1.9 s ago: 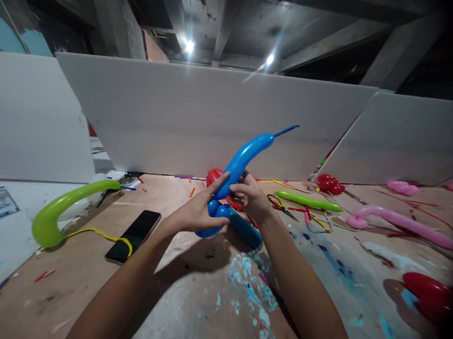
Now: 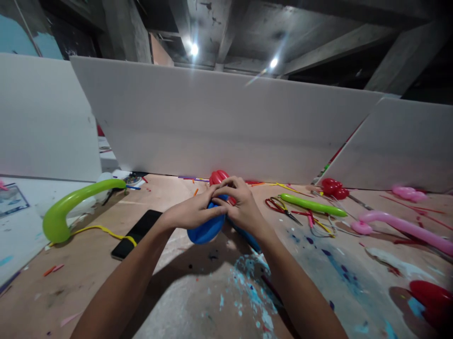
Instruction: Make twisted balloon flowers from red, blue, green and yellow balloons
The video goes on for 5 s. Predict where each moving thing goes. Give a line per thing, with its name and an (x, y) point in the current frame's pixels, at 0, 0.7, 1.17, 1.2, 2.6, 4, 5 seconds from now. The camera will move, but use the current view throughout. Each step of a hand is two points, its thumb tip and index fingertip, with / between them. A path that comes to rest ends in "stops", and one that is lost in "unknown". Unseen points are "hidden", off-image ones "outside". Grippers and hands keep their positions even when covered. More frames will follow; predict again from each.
blue twisted balloon: (207, 229) (230, 172) (228, 167) (227, 167) (212, 174) (220, 173) (217, 186)
left hand: (226, 211)/(232, 186) (226, 210)/(238, 177) (227, 210)/(229, 168) (227, 210)/(228, 168) (214, 185)/(205, 157) (219, 185)/(208, 164) (221, 190)/(222, 182)
right hand: (214, 198)/(212, 198) (216, 198)/(212, 195) (222, 196)/(216, 193) (223, 196)/(217, 194) (224, 192)/(218, 188) (222, 193)/(219, 188) (227, 194)/(222, 192)

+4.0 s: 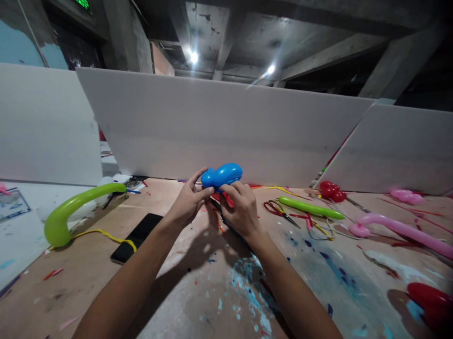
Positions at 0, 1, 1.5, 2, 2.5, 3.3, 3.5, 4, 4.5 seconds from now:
blue twisted balloon: (218, 177) (215, 189) (218, 194) (217, 210) (212, 204) (233, 212) (233, 213) (223, 194) (217, 192)
left hand: (217, 189)/(207, 168) (218, 194)/(219, 185) (215, 195)/(223, 192) (220, 196)/(222, 197) (212, 189)/(216, 187) (223, 189)/(221, 195) (224, 190)/(223, 194) (233, 199)/(231, 195) (226, 193)/(224, 196)
right hand: (220, 196)/(217, 192) (225, 197)/(219, 195) (229, 195)/(229, 198) (227, 197)/(221, 198) (215, 198)/(214, 190) (223, 188)/(221, 188) (227, 185)/(224, 183) (237, 178)/(226, 179) (222, 189)/(218, 189)

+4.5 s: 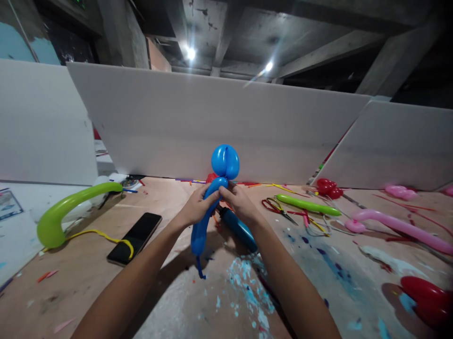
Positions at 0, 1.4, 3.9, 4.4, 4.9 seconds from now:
blue twisted balloon: (214, 190) (203, 184) (236, 174) (238, 180) (229, 181)
red balloon flower head: (212, 179) (233, 171) (224, 228) (184, 175) (181, 161)
left hand: (223, 191)/(221, 194) (205, 181)/(205, 173) unknown
right hand: (219, 187)/(216, 187) (237, 185)/(238, 183) (234, 183)/(232, 195) (225, 185)/(221, 181) (223, 193)/(220, 173)

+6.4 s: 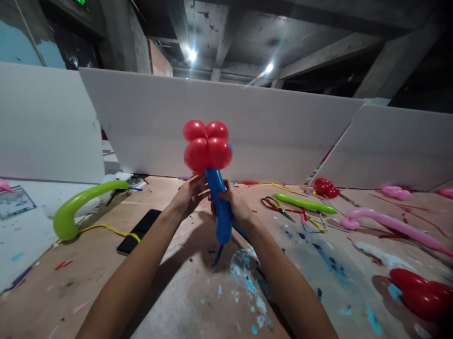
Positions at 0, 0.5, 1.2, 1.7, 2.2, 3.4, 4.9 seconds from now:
blue twisted balloon: (218, 193) (239, 182) (222, 190) (223, 233) (222, 236) (216, 220) (215, 197)
red balloon flower head: (207, 145) (244, 138) (201, 150) (201, 156) (224, 183) (200, 142) (198, 137)
left hand: (209, 176)/(212, 179) (211, 205)/(215, 199) (214, 180)/(204, 190) (202, 178)/(212, 185) (212, 186)/(215, 197) (208, 180)/(214, 186) (204, 180)/(205, 182)
right hand: (215, 193)/(214, 187) (242, 180)/(237, 187) (216, 193)/(217, 192) (203, 195)/(200, 198) unknown

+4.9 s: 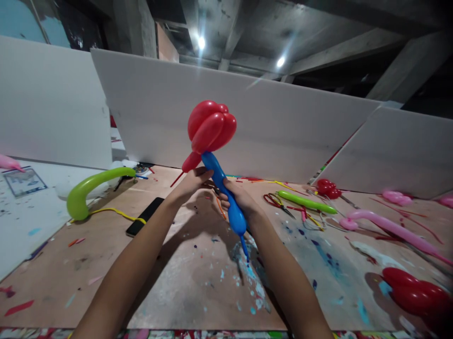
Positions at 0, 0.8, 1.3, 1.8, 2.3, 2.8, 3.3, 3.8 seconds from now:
blue twisted balloon: (224, 188) (229, 196) (223, 191) (214, 172) (217, 175) (216, 179) (222, 187) (222, 187)
red balloon flower head: (211, 127) (225, 149) (216, 131) (202, 140) (201, 145) (209, 145) (219, 155) (226, 155)
left hand: (215, 171)/(214, 173) (218, 170)/(213, 173) (216, 182)/(218, 169) (218, 172)/(216, 172) (207, 160)/(212, 163) (207, 164)/(205, 172) unknown
right hand: (224, 178)/(222, 189) (226, 184)/(218, 191) (218, 189)/(211, 191) (215, 186)/(219, 179) (217, 184)/(222, 177) (220, 189)/(224, 175) (228, 197)/(232, 177) (220, 193)/(221, 183)

